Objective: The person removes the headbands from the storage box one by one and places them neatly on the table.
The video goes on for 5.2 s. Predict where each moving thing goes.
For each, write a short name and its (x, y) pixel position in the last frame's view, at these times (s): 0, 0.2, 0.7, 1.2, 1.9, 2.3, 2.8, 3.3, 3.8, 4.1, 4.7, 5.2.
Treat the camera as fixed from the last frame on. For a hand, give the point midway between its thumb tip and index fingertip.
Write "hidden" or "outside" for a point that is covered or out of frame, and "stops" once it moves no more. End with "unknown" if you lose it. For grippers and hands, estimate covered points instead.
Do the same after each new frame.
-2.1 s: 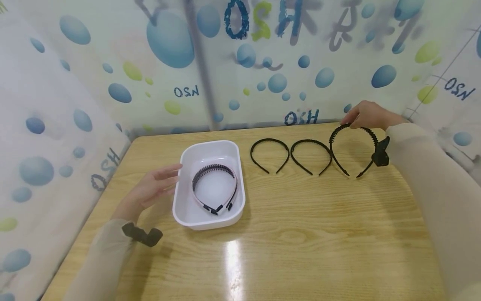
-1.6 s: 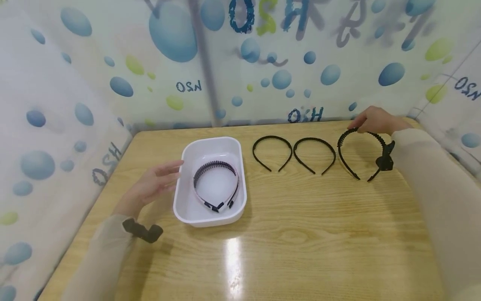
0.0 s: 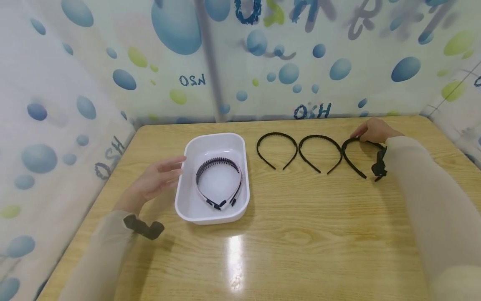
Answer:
right hand: (353, 137) (353, 137) (345, 126) (326, 121) (298, 127) (282, 131) (260, 136) (238, 140) (223, 146) (217, 147) (208, 148) (204, 148)

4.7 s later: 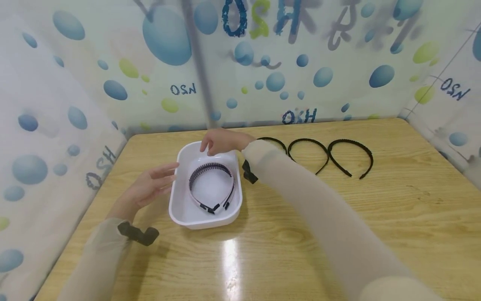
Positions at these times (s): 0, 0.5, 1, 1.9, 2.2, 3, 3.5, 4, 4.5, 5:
pink headband with black tips: (211, 186) (211, 186) (211, 186) (211, 186) (211, 186) (211, 180) (208, 174) (210, 164) (227, 156) (249, 154)
right hand: (200, 153) (196, 154) (195, 161) (200, 165) (200, 165) (200, 158) (195, 151) (198, 140) (215, 129) (238, 127)

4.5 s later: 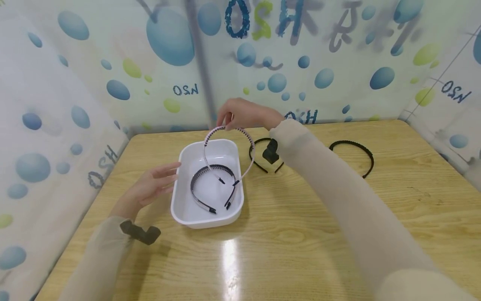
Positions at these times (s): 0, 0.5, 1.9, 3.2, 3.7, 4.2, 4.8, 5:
pink headband with black tips: (229, 155) (251, 153) (271, 181) (271, 195) stops
right hand: (218, 129) (240, 127) (260, 157) (259, 172) (259, 175) (259, 175) (258, 172) (255, 167)

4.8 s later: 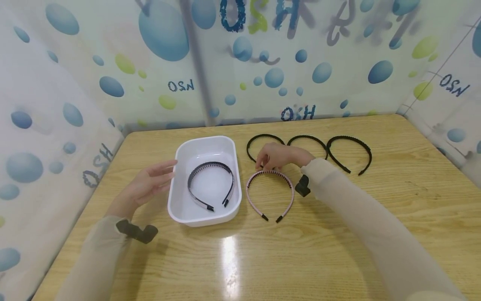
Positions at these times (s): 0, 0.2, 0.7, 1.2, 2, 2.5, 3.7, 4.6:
right hand: (256, 169) (253, 165) (240, 157) (221, 155) (202, 156) (198, 158) (199, 164) (200, 164)

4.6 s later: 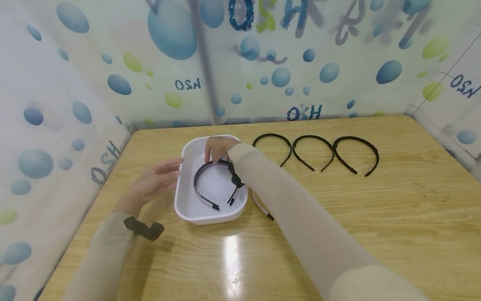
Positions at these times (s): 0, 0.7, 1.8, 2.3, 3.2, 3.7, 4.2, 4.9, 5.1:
thin black toothed headband: (216, 182) (217, 178) (219, 164) (233, 159) (276, 166) (291, 171) (305, 175) (322, 180) (324, 181)
right hand: (206, 162) (206, 159) (207, 138) (218, 133) (260, 141) (275, 146) (291, 150) (308, 155) (310, 157)

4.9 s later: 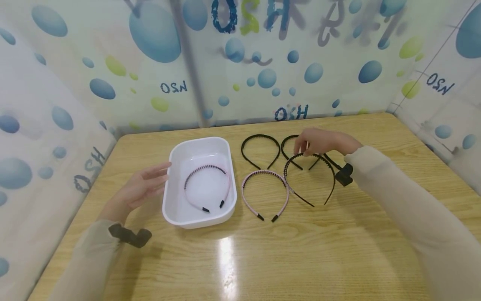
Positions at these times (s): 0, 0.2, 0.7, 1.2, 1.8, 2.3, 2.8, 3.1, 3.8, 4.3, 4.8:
thin black toothed headband: (309, 178) (311, 180) (314, 187) (314, 191) stops
right hand: (295, 155) (297, 156) (299, 162) (300, 166) (300, 169) (300, 170) (300, 171) (300, 164) (270, 149) (246, 148) (223, 150)

